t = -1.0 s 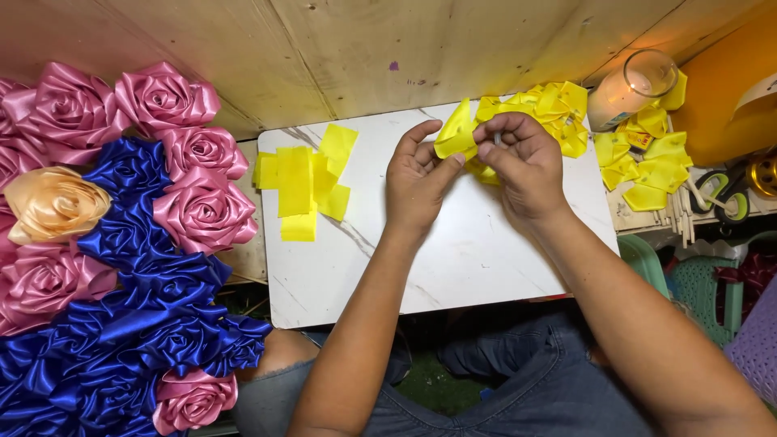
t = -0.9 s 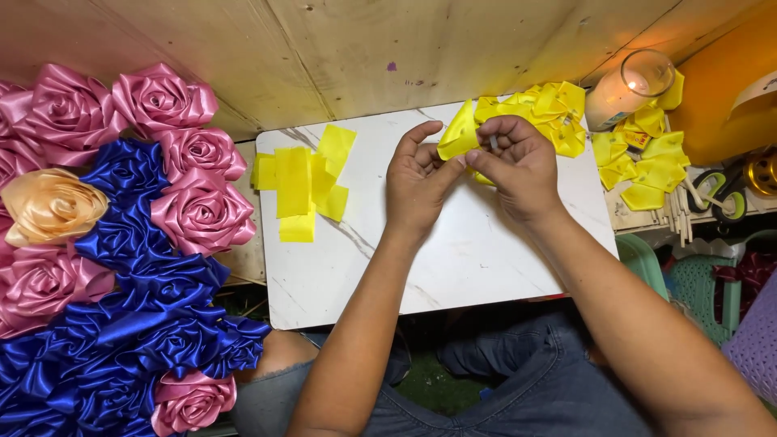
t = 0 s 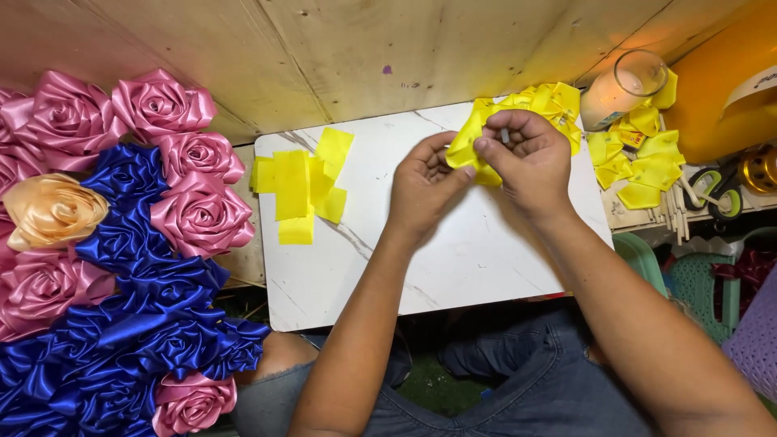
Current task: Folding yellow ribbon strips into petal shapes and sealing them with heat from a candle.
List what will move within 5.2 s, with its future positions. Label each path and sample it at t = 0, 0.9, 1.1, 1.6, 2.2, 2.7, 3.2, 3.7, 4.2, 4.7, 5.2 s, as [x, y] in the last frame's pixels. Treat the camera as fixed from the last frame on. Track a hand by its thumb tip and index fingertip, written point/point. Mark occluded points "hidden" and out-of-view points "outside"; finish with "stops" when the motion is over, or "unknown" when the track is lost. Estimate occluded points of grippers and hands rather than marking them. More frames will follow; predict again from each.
yellow ribbon petal: [465, 144] [462, 146] [465, 147] [459, 147] [459, 147] [461, 147] [463, 145] [463, 149] [467, 150] [467, 150] [473, 158]
thin metal pin: [504, 135] [506, 127] [519, 112] [653, 70] [648, 76] [639, 74] [479, 140] [470, 145] [477, 141] [537, 109] [497, 132]
left hand: [477, 171]/[458, 135] [458, 151]/[456, 140] [464, 153]/[462, 141] [454, 150]/[459, 141] [454, 151]/[460, 140] [454, 151]/[461, 140] [456, 149]/[456, 138] [459, 153]/[456, 137] [464, 152]/[462, 136] [458, 153]/[460, 140] [468, 162]/[467, 145]
right hand: [477, 144]/[492, 120] [502, 135]/[507, 111] [521, 117]/[526, 102] [667, 74]/[668, 57] [662, 76]/[659, 59] [656, 67]/[652, 60] [487, 152]/[489, 132] [480, 146]/[476, 141] [485, 141]/[483, 137] [549, 114]/[537, 107] [489, 140]/[485, 118]

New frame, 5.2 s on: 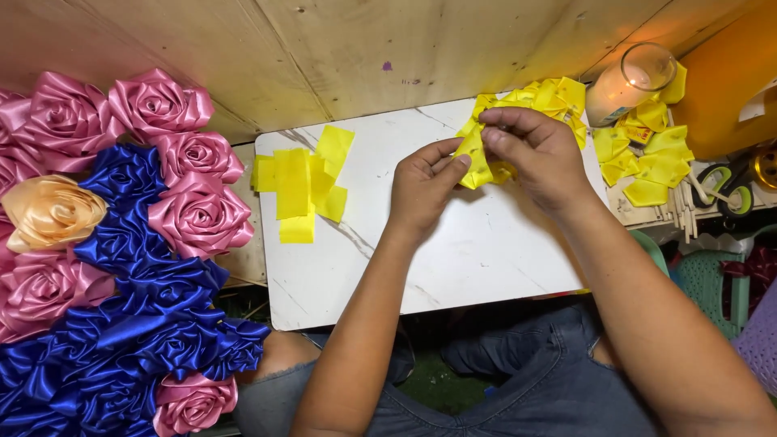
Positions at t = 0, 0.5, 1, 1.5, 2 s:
thin metal pin: [498, 129] [503, 134] [478, 136] [478, 134] hidden
right hand: [490, 137]/[486, 114] [511, 141]/[512, 110] [487, 132]/[483, 125] [486, 131]/[484, 126] [534, 100]/[534, 97]

